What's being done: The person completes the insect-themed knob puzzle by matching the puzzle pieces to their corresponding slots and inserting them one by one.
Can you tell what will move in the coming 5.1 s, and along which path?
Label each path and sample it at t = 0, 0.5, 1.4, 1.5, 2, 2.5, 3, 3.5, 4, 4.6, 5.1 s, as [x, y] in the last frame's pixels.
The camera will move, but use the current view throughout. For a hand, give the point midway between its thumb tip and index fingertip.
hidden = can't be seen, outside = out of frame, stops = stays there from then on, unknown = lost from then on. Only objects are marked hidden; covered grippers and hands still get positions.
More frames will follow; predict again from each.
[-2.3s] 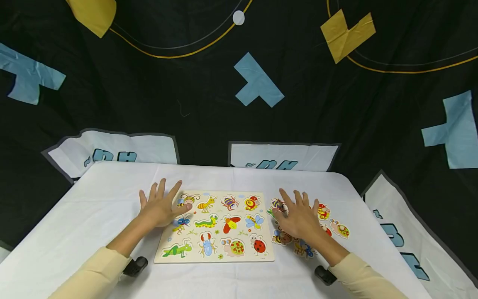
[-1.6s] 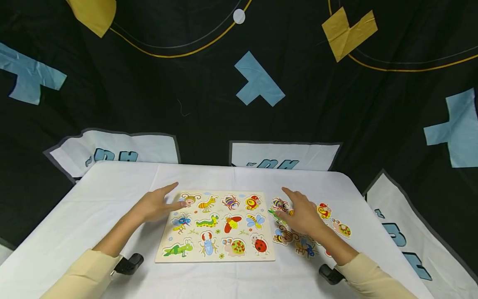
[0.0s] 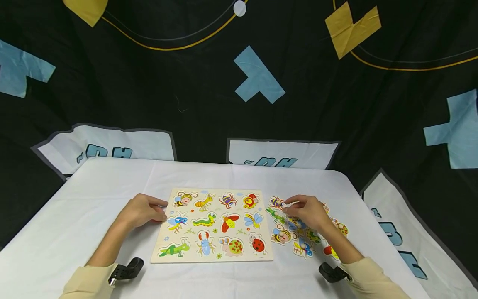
bee puzzle piece: [281, 236] [281, 236] [279, 236] [279, 236] [279, 237] [279, 236] [278, 232] [271, 228] [260, 218] [250, 210] [235, 204]
right hand: [279, 206] [279, 221] [275, 233] [274, 233] [274, 234] [274, 235] [275, 231] [267, 225] [257, 217] [246, 209] [232, 203]

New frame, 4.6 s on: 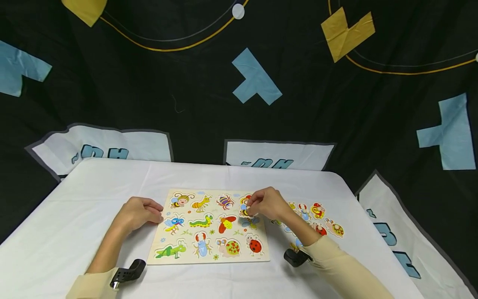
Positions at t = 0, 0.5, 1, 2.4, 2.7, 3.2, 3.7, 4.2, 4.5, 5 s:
bee puzzle piece: [247, 211] [233, 205] [218, 201] [184, 197] [180, 197] [178, 198] stops
right hand: [243, 210] [229, 204] [214, 199] [180, 195] [177, 195] [174, 196] stops

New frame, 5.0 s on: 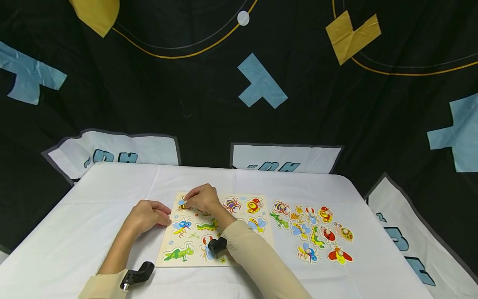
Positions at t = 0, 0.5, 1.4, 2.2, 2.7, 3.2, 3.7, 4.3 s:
right hand: [180, 202] [181, 202] [186, 199] [209, 197] [230, 192] [255, 195] [277, 196] [288, 204]

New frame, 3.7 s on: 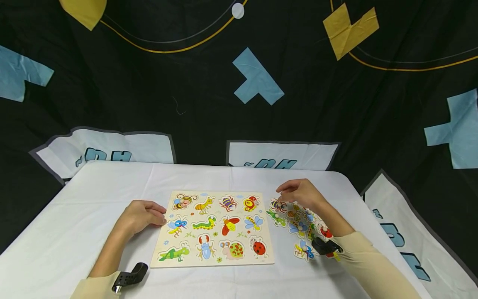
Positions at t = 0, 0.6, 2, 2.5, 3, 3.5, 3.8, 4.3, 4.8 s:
orange ant puzzle piece: [292, 212] [292, 212] [293, 212] [293, 212] [290, 209] [280, 207] [271, 207] [262, 206] [251, 204]
right hand: [273, 194] [285, 202] [286, 210] [286, 209] [283, 206] [273, 204] [264, 203] [255, 201] [245, 200]

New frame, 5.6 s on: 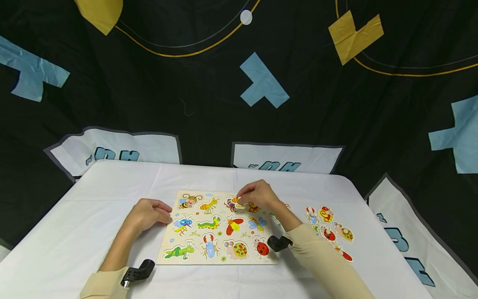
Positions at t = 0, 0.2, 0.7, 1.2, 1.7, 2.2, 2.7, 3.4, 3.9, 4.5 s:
orange ant puzzle piece: [239, 202] [234, 201] [224, 201] [216, 201] [213, 201] [211, 203] [209, 204] stops
right hand: [233, 198] [229, 198] [219, 198] [211, 199] [208, 198] [207, 200] [205, 202] [202, 204] stops

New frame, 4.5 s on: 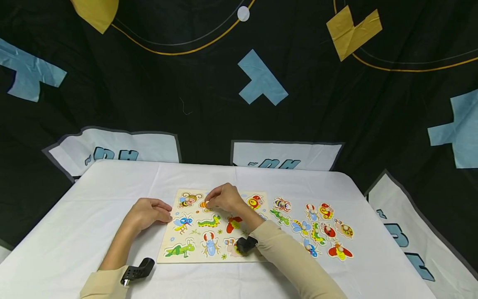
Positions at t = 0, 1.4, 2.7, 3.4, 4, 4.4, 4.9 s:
right hand: [201, 203] [217, 197] [254, 191] [271, 194] [275, 199] [275, 203] [275, 203]

